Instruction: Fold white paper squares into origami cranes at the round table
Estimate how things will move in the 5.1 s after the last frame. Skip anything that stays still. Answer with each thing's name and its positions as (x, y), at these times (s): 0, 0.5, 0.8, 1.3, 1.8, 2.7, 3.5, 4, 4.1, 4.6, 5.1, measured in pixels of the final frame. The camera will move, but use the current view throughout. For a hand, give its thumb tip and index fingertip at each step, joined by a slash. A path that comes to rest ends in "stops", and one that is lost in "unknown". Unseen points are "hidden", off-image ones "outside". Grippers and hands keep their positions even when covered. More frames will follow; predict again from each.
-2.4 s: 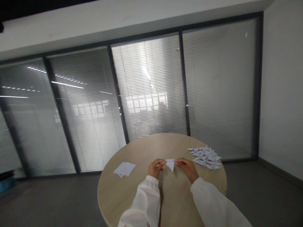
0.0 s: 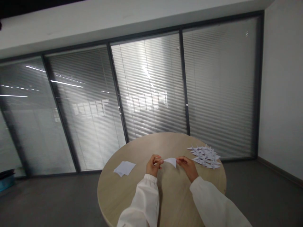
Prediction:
left hand: (163, 160)/(160, 158) (168, 165)/(167, 162) (167, 165)/(167, 163) (164, 161)/(164, 161) (163, 162)/(162, 161) (166, 164)/(166, 163) (166, 164)/(165, 161) (164, 162)/(164, 160) (165, 163)/(165, 160) (165, 164)/(164, 162) (163, 163)/(163, 163)
right hand: (178, 160)/(177, 160) (175, 163)/(174, 164) (175, 164)/(174, 164) (175, 162)/(175, 162) (176, 163)/(176, 156) (171, 172)/(170, 167) (177, 162)/(177, 161) (178, 162)/(176, 161) (178, 162)/(176, 161) (178, 161)/(177, 159) (179, 161)/(178, 160)

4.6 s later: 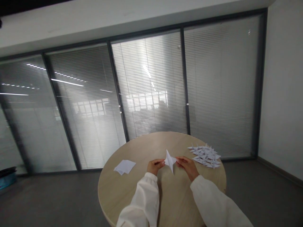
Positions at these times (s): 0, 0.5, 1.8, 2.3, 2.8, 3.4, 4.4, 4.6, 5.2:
partly folded white paper crane: (169, 161) (170, 161) (168, 160) (170, 163) (171, 165) (171, 168) (170, 164) (170, 165) (166, 171)
left hand: (165, 163)/(164, 161) (163, 162)/(163, 162) (165, 162)/(164, 159) (167, 165)/(168, 162) (168, 166)/(169, 165) (168, 164)/(168, 167) (169, 165)/(169, 162) (169, 164)/(170, 163) (162, 163)/(160, 163)
right hand: (178, 160)/(177, 158) (179, 160)/(178, 159) (178, 161)/(177, 156) (176, 164)/(174, 162) (175, 166)/(174, 164) (175, 165)/(173, 160) (176, 163)/(174, 161) (175, 163)/(173, 162) (173, 169)/(170, 165)

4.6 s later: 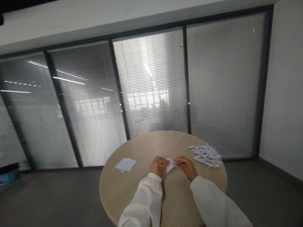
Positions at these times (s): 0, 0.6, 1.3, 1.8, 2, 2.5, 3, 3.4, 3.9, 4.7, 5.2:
partly folded white paper crane: (171, 164) (166, 170) (171, 162) (171, 163) (171, 163) (171, 166) (172, 165) (172, 167) (172, 166) (173, 165) (174, 164)
left hand: (170, 163)/(170, 162) (163, 162)/(161, 161) (167, 164)/(168, 160) (170, 164)/(169, 160) (170, 164)/(169, 162) (172, 165)/(169, 164) (173, 169)/(172, 163) (173, 169)/(171, 159) (175, 172)/(170, 158) (172, 168)/(172, 161) (173, 169)/(173, 164)

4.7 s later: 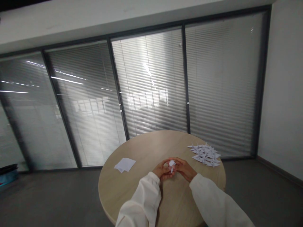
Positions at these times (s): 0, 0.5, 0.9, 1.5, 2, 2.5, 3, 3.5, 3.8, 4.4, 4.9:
left hand: (172, 168)/(171, 160) (172, 168)/(172, 163) (173, 168)/(172, 166) (171, 164)/(170, 162) (169, 163)/(171, 164) (170, 166)/(173, 167) (170, 166)/(174, 168) (170, 164)/(170, 169) stops
right hand: (174, 167)/(170, 159) (174, 166)/(172, 157) (174, 166)/(172, 157) (174, 163)/(174, 159) (174, 164)/(174, 158) (174, 166)/(173, 164) (174, 166)/(175, 164) (173, 165)/(175, 163) (172, 166)/(174, 164) stops

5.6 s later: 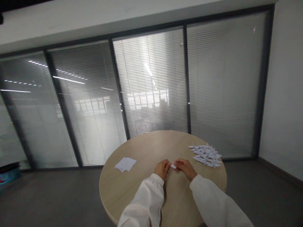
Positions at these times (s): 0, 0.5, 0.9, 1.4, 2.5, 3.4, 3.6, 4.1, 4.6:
partly folded white paper crane: (173, 166) (173, 167) (174, 168) (172, 166) (171, 167) (172, 170) stops
right hand: (174, 163)/(173, 165) (174, 164)/(174, 166) (174, 164)/(174, 166) (174, 164)/(174, 166) (173, 166)/(174, 169) (173, 166)/(175, 169) (172, 167)/(174, 169) (172, 166)/(173, 170) (171, 169)/(173, 173)

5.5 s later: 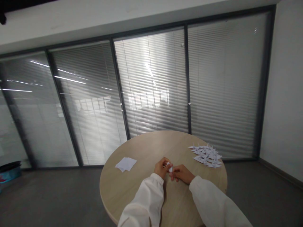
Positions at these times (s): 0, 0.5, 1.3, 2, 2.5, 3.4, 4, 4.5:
partly folded white paper crane: (170, 170) (171, 171) (172, 162) (172, 164) (168, 164) (170, 167) stops
right hand: (170, 174)/(172, 179) (171, 174)/(173, 181) (172, 169)/(173, 175) (171, 171)/(173, 176) (172, 172)/(172, 166) (172, 174)/(170, 165) (173, 165)/(170, 165) (175, 162)/(175, 168)

